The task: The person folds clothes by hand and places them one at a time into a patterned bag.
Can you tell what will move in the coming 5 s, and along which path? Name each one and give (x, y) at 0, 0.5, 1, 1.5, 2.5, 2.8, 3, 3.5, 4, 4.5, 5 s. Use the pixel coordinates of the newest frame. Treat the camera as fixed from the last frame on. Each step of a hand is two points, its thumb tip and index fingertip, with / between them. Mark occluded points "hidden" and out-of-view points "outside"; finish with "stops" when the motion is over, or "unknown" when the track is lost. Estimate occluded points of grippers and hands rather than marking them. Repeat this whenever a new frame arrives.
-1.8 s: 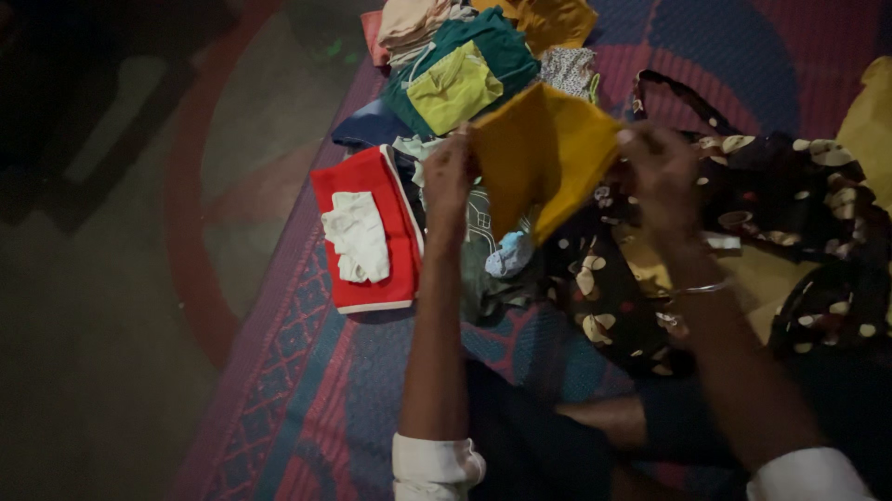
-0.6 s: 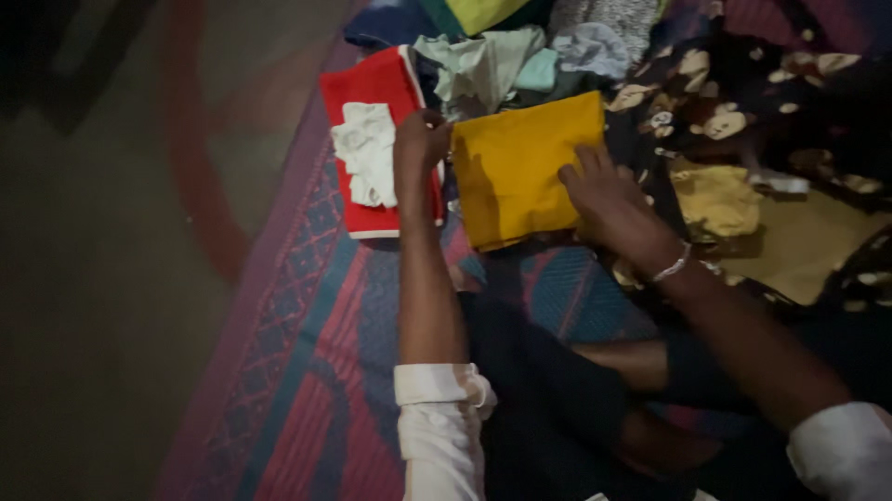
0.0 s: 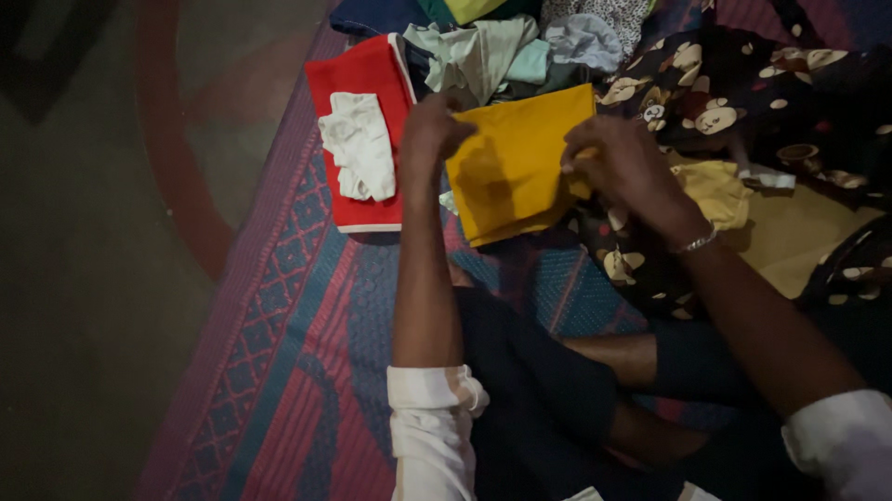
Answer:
mustard yellow cloth: (520, 164) (540, 160) (514, 157) (522, 159) (513, 114) (463, 57) (516, 72) (578, 142) (532, 149) (530, 154) (568, 163)
left hand: (471, 127)/(457, 104) (492, 73)/(490, 65) (484, 74)/(486, 79) (489, 71)/(491, 59) (434, 47)/(460, 22) (297, 43)/outside (299, 59)/(317, 17) (406, 111)/(407, 87) (655, 136)/(627, 117) (625, 122)/(629, 119) (565, 104)/(583, 111)
right hand: (566, 164)/(569, 158) (582, 92)/(590, 76) (524, 123)/(546, 66) (529, 94)/(511, 48) (568, 117)/(558, 80) (615, 79)/(628, 68) (687, 43)/(697, 20) (738, 46)/(751, 0) (675, 78)/(684, 29) (693, 92)/(678, 68) (702, 116)/(702, 101)

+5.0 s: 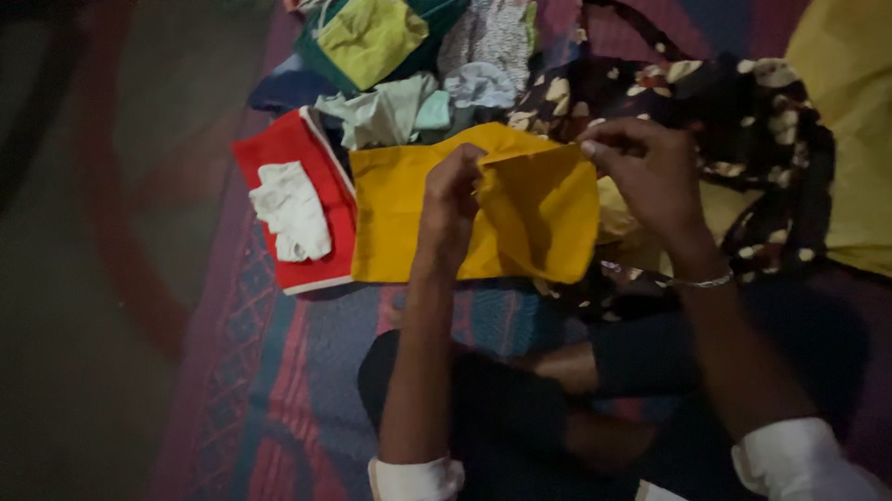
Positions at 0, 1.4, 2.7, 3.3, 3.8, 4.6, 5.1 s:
mustard yellow cloth: (481, 209) (439, 213) (567, 205) (846, 121) (864, 152) (775, 227) (741, 233)
left hand: (465, 157)/(484, 159) (517, 149)/(513, 137) (688, 163)/(688, 130) outside outside (689, 176)/(694, 141) (668, 177)/(672, 164)
right hand: (587, 146)/(585, 133) (538, 200)/(533, 187) (764, 91)/(756, 74) outside outside (727, 309)/(729, 301) (707, 302)/(700, 297)

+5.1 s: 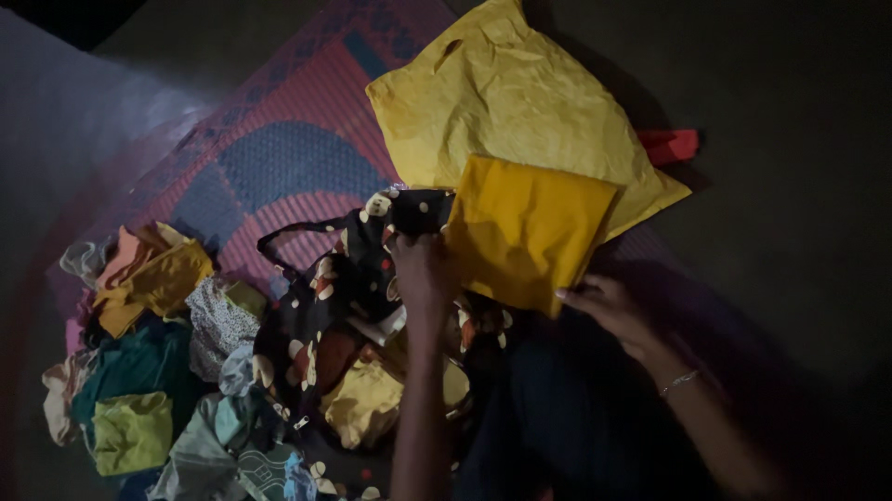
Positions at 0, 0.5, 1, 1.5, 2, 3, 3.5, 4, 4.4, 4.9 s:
mustard yellow cloth: (530, 232) (530, 201) (563, 168) (557, 181) (556, 174) (500, 197) (490, 187) (425, 247) (428, 299) hidden
left hand: (446, 249)/(439, 240) (420, 178)/(425, 177) (487, 222)/(489, 227) (468, 202)/(477, 189) (537, 205)/(519, 168) (476, 202)/(473, 209) (470, 208)/(468, 214) (386, 246)/(386, 246) (378, 294)/(367, 257) (360, 297)/(319, 255)
right hand: (561, 293)/(565, 284) (632, 160)/(626, 141) (658, 184)/(653, 174) (622, 137)/(620, 129) (545, 206)/(546, 170) (523, 196)/(531, 146) (490, 250)/(476, 184) (452, 249)/(434, 218) (431, 286)/(418, 280) (413, 297)/(395, 291)

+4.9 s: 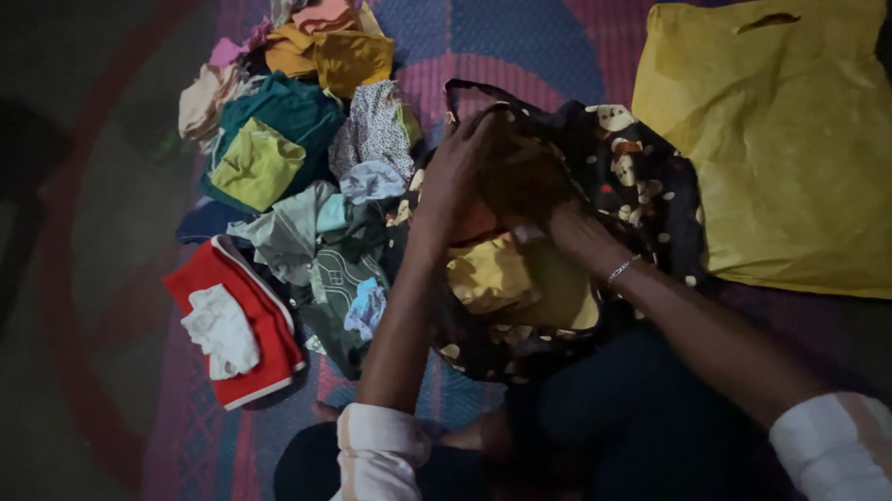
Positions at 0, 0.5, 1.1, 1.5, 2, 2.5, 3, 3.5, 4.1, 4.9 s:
pale green garment with logo: (286, 230) (286, 230) (244, 249) (245, 254) (116, 219) (284, 266) (317, 251) (322, 244) (271, 297) (91, 321)
left hand: (502, 176)/(502, 110) (503, 188)/(509, 170) (320, 219)/(311, 206) (205, 257)/(219, 242) (220, 236)/(246, 221) (249, 215)/(271, 199) (314, 239)/(304, 235) (308, 211)/(329, 217) (294, 208)/(309, 218) (101, 282)/(88, 271)
right hand: (522, 212)/(508, 195) (526, 214)/(515, 202) (330, 218)/(317, 210) (301, 212)/(289, 205) (184, 132)/(178, 118) (267, 178)/(280, 171) (391, 243)/(368, 220) (352, 181)/(355, 173) (328, 243)/(289, 200) (237, 173)/(261, 152)

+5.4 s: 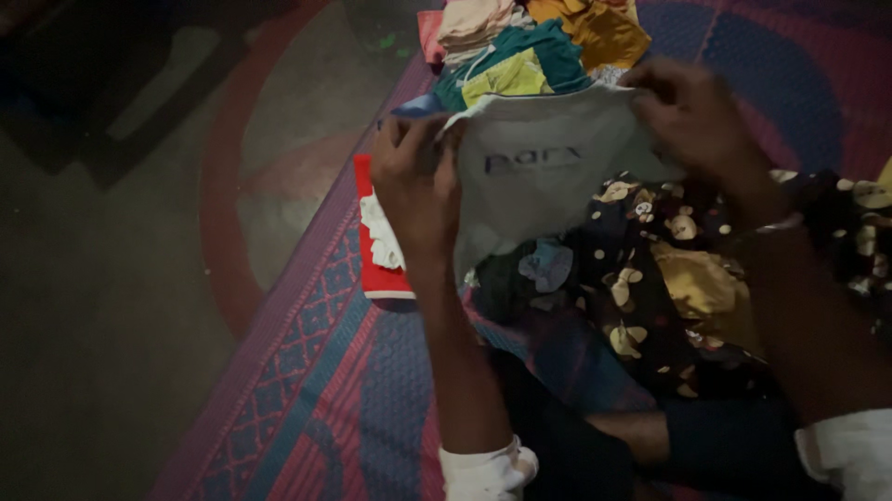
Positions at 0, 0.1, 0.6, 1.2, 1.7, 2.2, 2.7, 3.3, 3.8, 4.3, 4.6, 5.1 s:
pale green garment with logo: (537, 174) (530, 164) (505, 208) (534, 224) (526, 202) (522, 219) (543, 223) (598, 70) (544, 232) (539, 225) (537, 258) (543, 250)
left hand: (457, 127)/(447, 114) (443, 120)/(442, 92) (419, 139)/(434, 133) (550, 257)/(545, 175) (495, 190)/(508, 164) (474, 190)/(491, 182) (456, 179)/(470, 160) (480, 41)/(485, 14) (476, 329)/(483, 306) (528, 358)/(517, 321) (530, 367)/(534, 346) (523, 325)/(524, 317)
right hand: (636, 97)/(625, 87) (628, 77)/(615, 66) (551, 274)/(519, 249) (566, 196)/(558, 176) (580, 225)/(569, 188) (579, 225)/(575, 211) (618, 213)/(620, 198) (690, 53)/(701, 49) (557, 283)/(548, 268) (526, 268)/(524, 262) (554, 196)/(576, 175) (585, 201)/(602, 170)

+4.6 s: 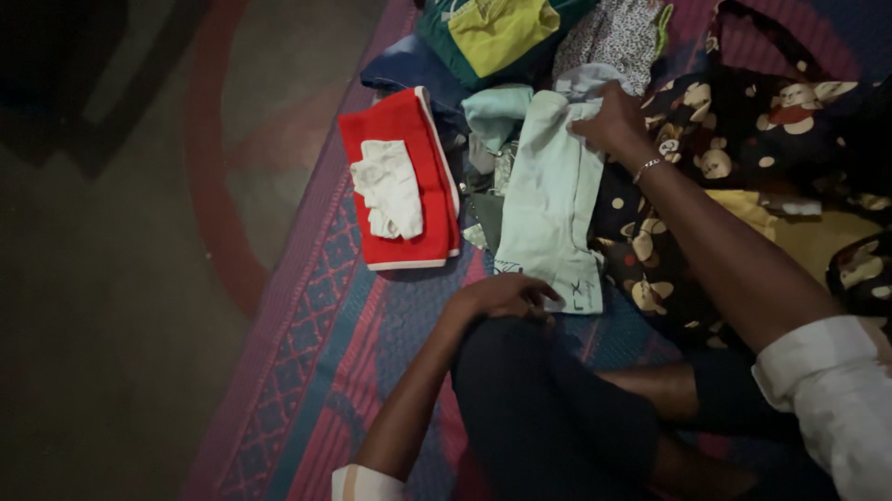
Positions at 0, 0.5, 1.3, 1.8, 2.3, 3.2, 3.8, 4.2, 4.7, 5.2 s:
pale green garment with logo: (552, 202) (557, 194) (554, 197) (561, 196) (554, 192) (548, 177) (600, 175) (680, 227) (772, 216) (755, 179)
left hand: (549, 322)/(553, 297) (538, 280)/(541, 270) (506, 256)/(501, 269) (514, 273)/(492, 281) (504, 250)/(499, 235) (517, 171)/(509, 169) (563, 149)/(567, 125) (713, 166)/(740, 137) (661, 142)/(681, 156) (711, 185)/(663, 146)
right hand: (569, 127)/(595, 97) (606, 130)/(625, 88) (569, 261)/(585, 255) (584, 287)/(562, 261) (566, 307)/(562, 267) (584, 207)/(580, 197) (636, 193)/(652, 155) (667, 212)/(666, 129) (787, 190)/(777, 169) (804, 157)/(806, 157)

